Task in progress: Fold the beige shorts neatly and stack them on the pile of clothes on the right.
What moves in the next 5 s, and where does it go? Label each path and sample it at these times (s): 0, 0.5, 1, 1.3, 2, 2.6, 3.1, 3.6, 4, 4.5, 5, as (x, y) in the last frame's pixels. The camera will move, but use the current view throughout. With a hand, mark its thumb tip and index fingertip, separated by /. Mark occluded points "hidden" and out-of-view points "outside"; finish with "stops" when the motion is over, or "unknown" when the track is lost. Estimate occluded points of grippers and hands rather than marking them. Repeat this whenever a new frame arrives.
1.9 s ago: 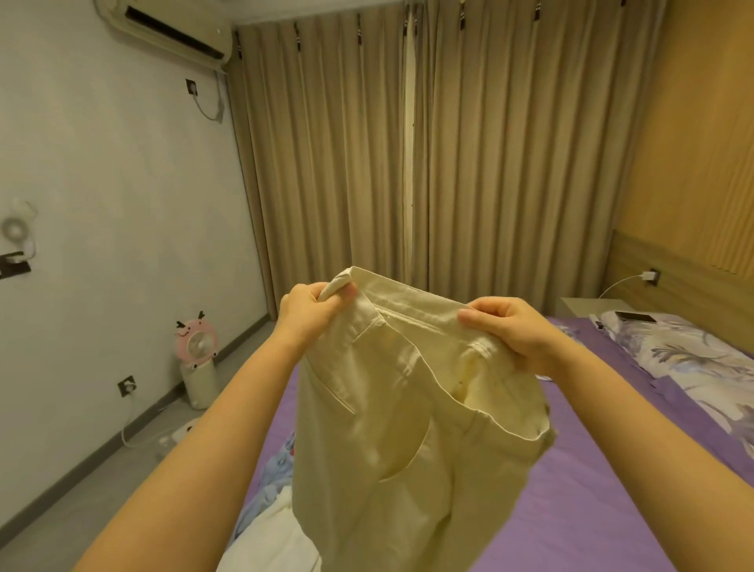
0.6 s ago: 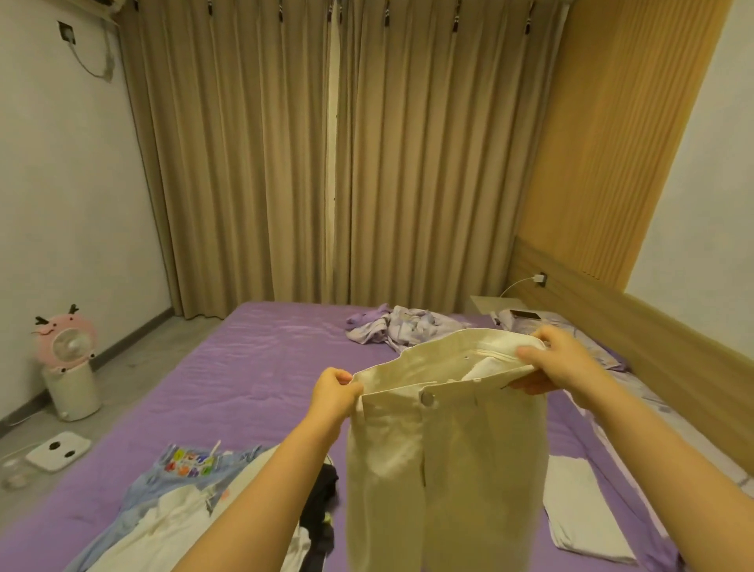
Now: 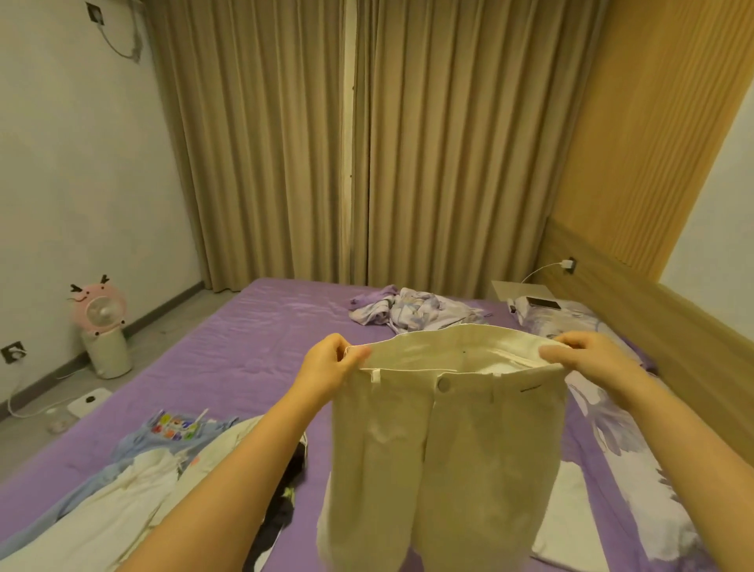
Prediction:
beige button-waist shorts: (445, 454) (448, 429) (431, 434) (424, 421) (424, 421) (444, 433) (435, 426) (415, 420) (422, 448) (424, 454) (400, 519)
left hand: (367, 346)/(347, 359) (354, 325)/(354, 324) (346, 309)/(353, 314) (338, 297)/(333, 290) (333, 280)/(333, 300) (448, 327)/(446, 327) (454, 284)/(462, 295) (412, 289)/(423, 288) (389, 338)/(372, 316) (389, 385)/(378, 393) (374, 449)/(366, 455)
right hand: (541, 355)/(545, 363) (562, 324)/(563, 339) (534, 354)/(529, 334) (542, 329)/(555, 331) (534, 331)/(529, 326) (450, 330)/(461, 322) (448, 327)/(449, 293) (464, 366)/(498, 313) (442, 388)/(441, 373) (457, 395)/(459, 391) (427, 458)/(434, 462)

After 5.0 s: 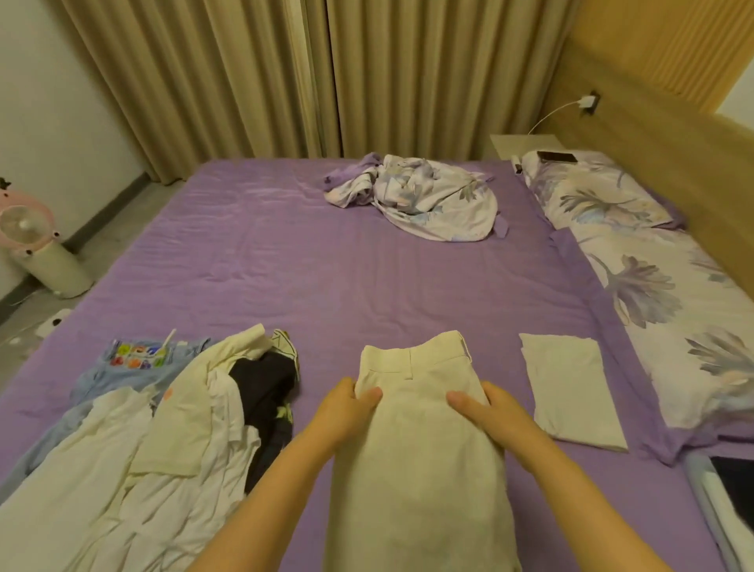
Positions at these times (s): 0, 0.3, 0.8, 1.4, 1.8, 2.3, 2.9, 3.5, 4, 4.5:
beige button-waist shorts: (418, 466) (413, 466) (406, 444) (401, 466) (405, 465) (417, 463) stops
left hand: (375, 385)/(366, 389) (377, 417)/(374, 417) (384, 400)/(366, 387) (361, 464)/(344, 434) (469, 528)/(472, 515) (464, 543)/(474, 531) (432, 493)/(434, 493) (457, 496)/(434, 512) (463, 568)/(467, 531) (451, 565)/(455, 529)
right hand: (447, 391)/(455, 392) (437, 416)/(446, 411) (428, 408)/(451, 391) (421, 469)/(446, 443) (484, 531)/(493, 529) (508, 527)/(512, 517) outside/(498, 556) (496, 527)/(496, 524) (517, 528)/(512, 521) (498, 533)/(506, 519)

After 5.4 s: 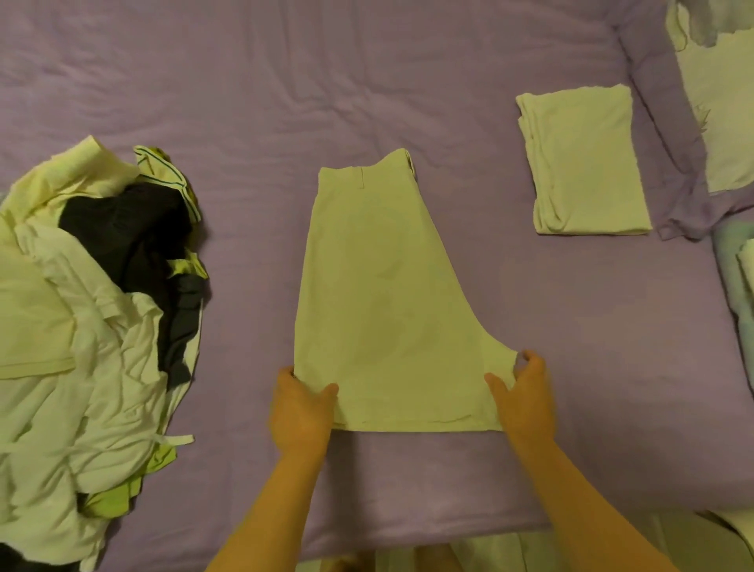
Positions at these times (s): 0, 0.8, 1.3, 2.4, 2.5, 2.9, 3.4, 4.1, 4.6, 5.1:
beige button-waist shorts: (383, 307) (383, 303) (388, 284) (398, 366) (399, 364) (396, 363) (396, 356) (393, 356) (392, 355) (494, 353)
left hand: (330, 389)/(295, 375) (375, 245)/(367, 216) (367, 234)/(364, 201) (353, 379)/(322, 350) (357, 389)/(316, 354) (354, 382)/(305, 337) (319, 298)/(304, 290) (336, 310)/(278, 278) (332, 332)/(325, 336) (403, 335)/(392, 306)
right hand: (490, 373)/(522, 354) (380, 240)/(396, 221) (385, 160)/(416, 146) (437, 378)/(434, 351) (443, 388)/(454, 344) (430, 385)/(438, 371) (422, 336)/(441, 317) (419, 339)/(484, 308) (442, 349)/(455, 345) (604, 370)/(622, 357)

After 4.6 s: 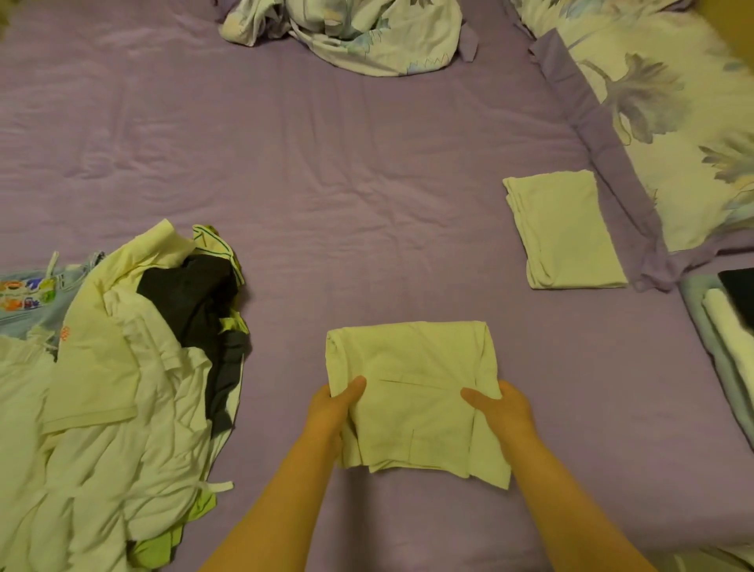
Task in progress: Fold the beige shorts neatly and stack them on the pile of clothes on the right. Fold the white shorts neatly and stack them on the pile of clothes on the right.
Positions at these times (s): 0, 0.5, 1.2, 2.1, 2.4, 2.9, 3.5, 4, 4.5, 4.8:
beige button-waist shorts: (415, 399) (507, 387) outside outside outside outside outside outside hidden hidden
left hand: (364, 377)/(358, 381) (438, 370)/(425, 349) outside outside outside outside outside outside/(520, 561) outside outside
right hand: (461, 389)/(471, 387) (595, 393)/(608, 384) outside outside outside outside outside (607, 521)/(570, 469) outside (220, 539)/(220, 506)

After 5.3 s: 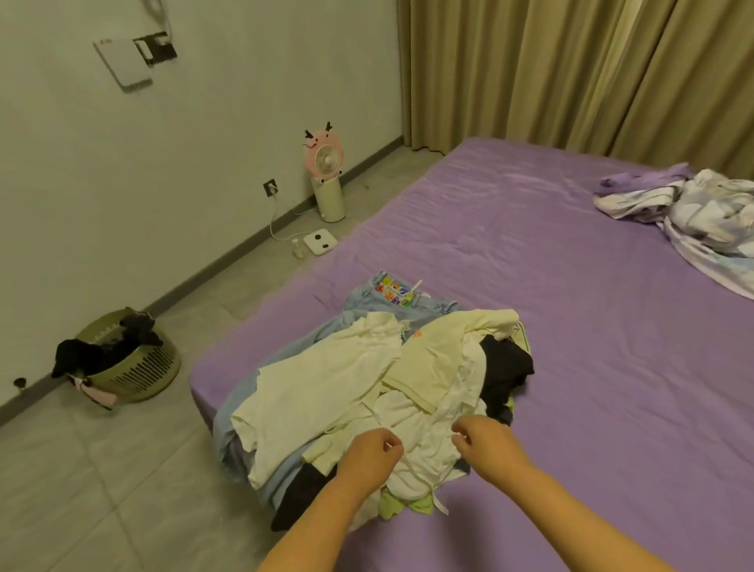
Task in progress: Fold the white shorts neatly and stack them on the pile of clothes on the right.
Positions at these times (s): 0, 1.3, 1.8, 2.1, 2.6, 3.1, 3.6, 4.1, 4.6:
white elastic-waist shorts: (318, 387) (311, 369) (406, 320) (456, 292) (608, 386) (574, 428) (567, 511) outside outside
left hand: (401, 443)/(402, 444) (381, 325)/(380, 327) (404, 218)/(407, 219) (440, 165)/(471, 148) (546, 178)/(574, 130) (605, 137)/(557, 182) (538, 214)/(512, 217) (693, 299)/(689, 303) outside
right hand: (454, 427)/(450, 422) (412, 338)/(417, 327) (427, 256)/(427, 255) (543, 241)/(540, 244) outside outside outside unknown

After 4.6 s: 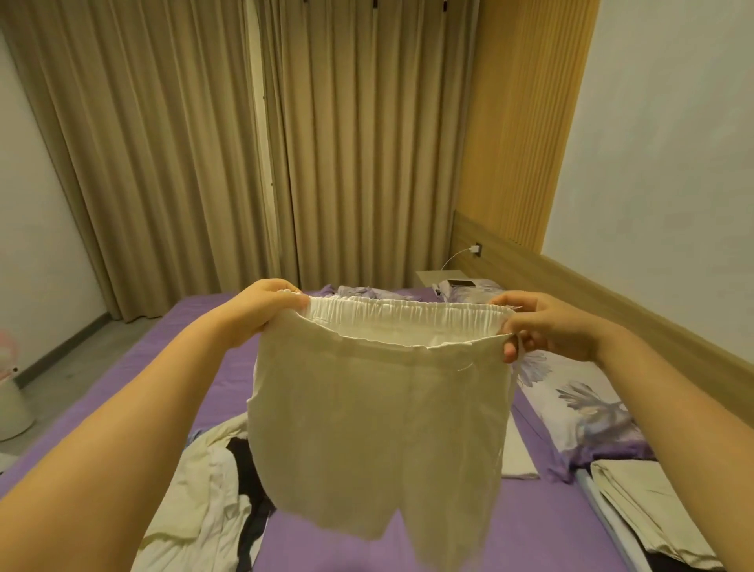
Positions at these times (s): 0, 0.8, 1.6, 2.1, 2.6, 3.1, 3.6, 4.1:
white elastic-waist shorts: (383, 419) (443, 443) (472, 411) (440, 413) (448, 418) (458, 420) (449, 403) (435, 450)
left hand: (309, 303)/(307, 308) (386, 351)/(368, 338) (356, 304)/(362, 291) (347, 301)/(353, 302) (384, 308)/(380, 296) (440, 306)/(433, 310) (429, 304)/(432, 296) (372, 340)/(379, 341)
right hand: (498, 331)/(476, 318) (530, 327)/(533, 339) (538, 329)/(522, 313) (523, 318)/(536, 318) (490, 319)/(498, 324) (460, 309)/(446, 309) (471, 321)/(468, 302) (444, 363)/(439, 347)

